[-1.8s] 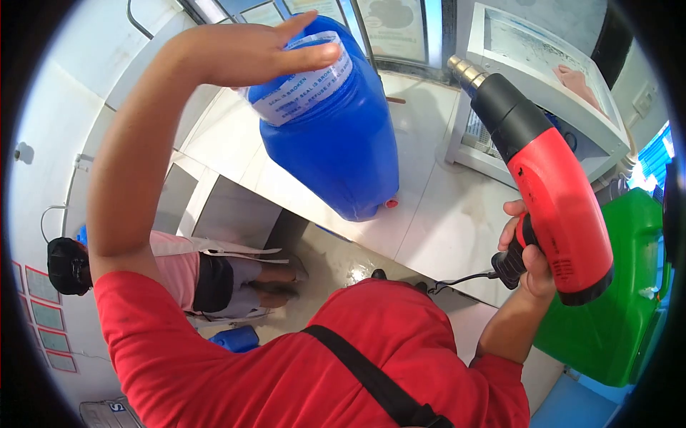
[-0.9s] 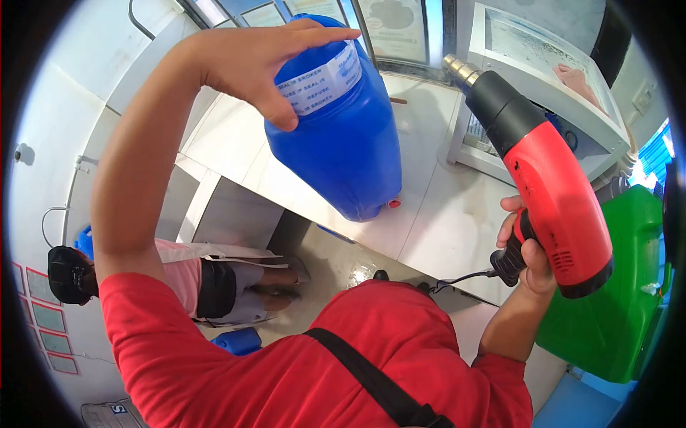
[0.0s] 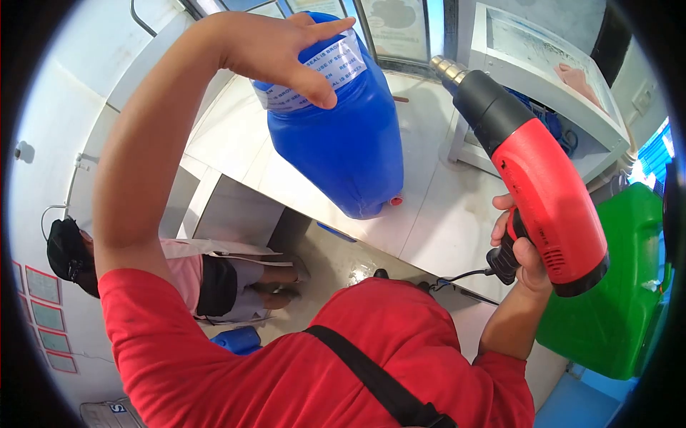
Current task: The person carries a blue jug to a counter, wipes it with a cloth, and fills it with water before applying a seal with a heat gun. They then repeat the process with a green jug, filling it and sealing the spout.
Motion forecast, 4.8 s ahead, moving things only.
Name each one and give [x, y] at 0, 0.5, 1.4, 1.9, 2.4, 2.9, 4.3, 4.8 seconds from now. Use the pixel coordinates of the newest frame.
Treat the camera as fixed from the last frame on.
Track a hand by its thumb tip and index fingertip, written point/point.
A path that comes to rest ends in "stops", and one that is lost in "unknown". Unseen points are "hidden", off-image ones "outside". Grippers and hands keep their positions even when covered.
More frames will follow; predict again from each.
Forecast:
red and black heat gun: [531, 171] [536, 179] [543, 212] [513, 208] [496, 207] [489, 203] [478, 209] [491, 193]
printed plastic seal band: [316, 80] [327, 84] [331, 91] [333, 91] [334, 92] [336, 90] [310, 99] [310, 99]
left hand: [318, 104]/[339, 22] [308, 123]/[339, 21] [284, 108]/[361, 38] [287, 105]/[362, 43] [289, 103]/[360, 45] [295, 105]/[361, 43] [228, 27]/[272, 29] [216, 41]/[254, 39]
right hand: [520, 246]/[519, 182] [525, 256]/[525, 190] [522, 266]/[524, 244] [496, 266]/[500, 232] [482, 264]/[488, 231] [471, 258]/[484, 226] [478, 253]/[484, 233] [513, 258]/[481, 235]

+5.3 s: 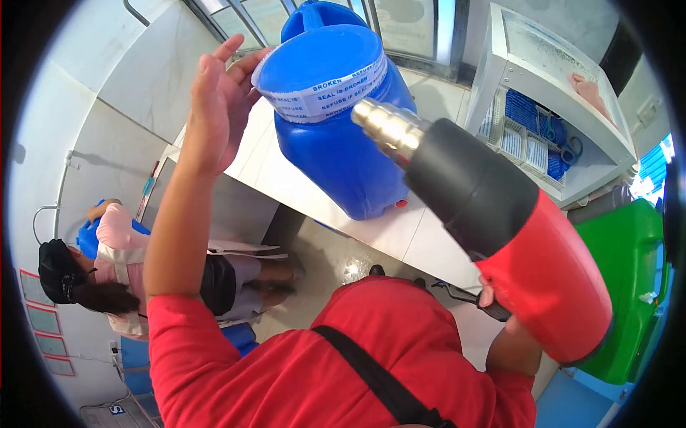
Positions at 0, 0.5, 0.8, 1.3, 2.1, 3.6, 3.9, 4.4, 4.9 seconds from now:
blue water jug: [340, 128] [340, 128] [340, 128] [340, 128] [340, 128] [352, 131] [365, 101] [363, 82] [341, 82]
red and black heat gun: [504, 227] [528, 210] [508, 216] [500, 237] [512, 211] [589, 151] [596, 72] [550, 44] [550, 44]
printed plastic seal band: [324, 98] [324, 98] [324, 98] [324, 98] [324, 98] [333, 104] [360, 84] [379, 102] [382, 117]
left hand: [203, 47]/[248, 39] [190, 53]/[248, 38] [199, 48]/[248, 36] [190, 65]/[241, 46] [186, 75]/[237, 56] [395, 75]/[387, 74] [364, 117]/[367, 25] [277, 52]/outside [267, 135]/outside
right hand: [547, 275]/[503, 252] [534, 288]/[498, 256] [526, 291]/[495, 254] [522, 298]/[495, 256] [509, 308]/[491, 259] [603, 216]/[573, 166] [583, 79]/[583, 79] outside [368, 32]/[348, 33]

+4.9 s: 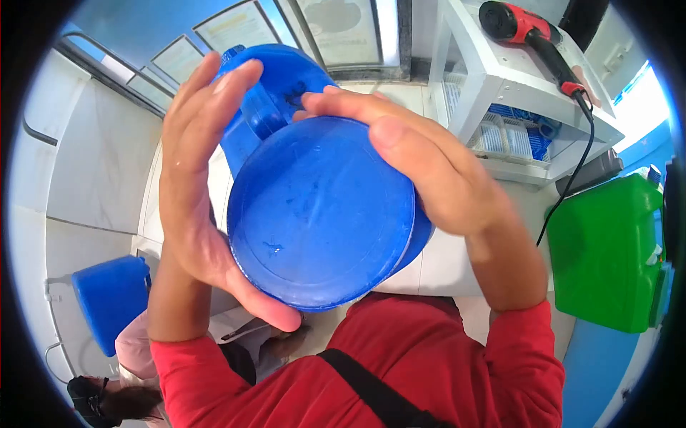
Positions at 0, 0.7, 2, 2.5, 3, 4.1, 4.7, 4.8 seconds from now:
blue water jug: [318, 177] [360, 247] [498, 319] [576, 290] stops
printed plastic seal band: [405, 244] [303, 254] hidden hidden hidden hidden hidden hidden
green water jug: [606, 255] [606, 255] [606, 255] [606, 255] [609, 263] [368, 348] [245, 175] [229, 146]
round green jug lid: hidden hidden hidden hidden hidden [513, 283] [480, 222] [487, 221]
left hand: [282, 331]/[213, 72] [333, 133]/[297, 142] [505, 329]/[499, 319] [620, 357]/[623, 351] unknown
right hand: [362, 127]/[315, 115] [446, 267]/[431, 244] outside [516, 384]/[515, 383] [611, 336]/[618, 327] [539, 258]/[499, 256] [467, 251]/[496, 189] [472, 252]/[502, 191]

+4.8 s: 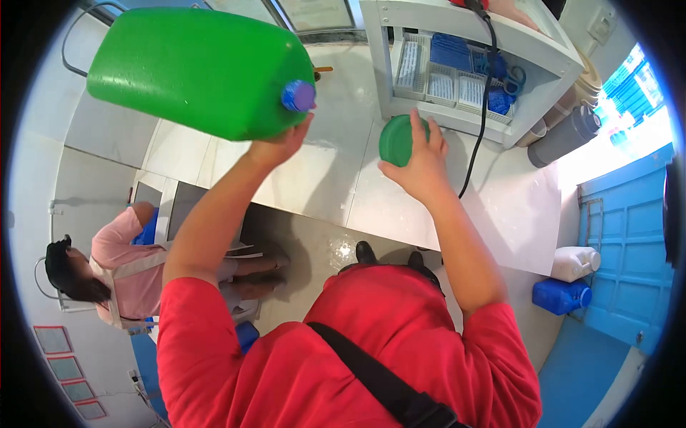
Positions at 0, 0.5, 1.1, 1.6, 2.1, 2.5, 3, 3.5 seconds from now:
green water jug: [202, 73] [240, 101] [237, 104] [243, 92] stops
round green jug lid: [402, 140] [370, 126] [348, 80] [346, 119] [383, 164] stops
left hand: [309, 114]/[310, 105] [176, 29]/[188, 36] [225, 147]/[189, 116] [241, 146]/[220, 139] [303, 139]/[321, 150] [380, 196]/[381, 179] [410, 231]/[413, 208] [536, 330]/[539, 317]
right hand: [385, 168]/[419, 113] [383, 112]/[373, 117] [337, 75]/[346, 75] [348, 135]/[352, 109] [376, 196]/[377, 170] [389, 239]/[391, 221] [457, 358]/[456, 359] [524, 360]/[520, 361]

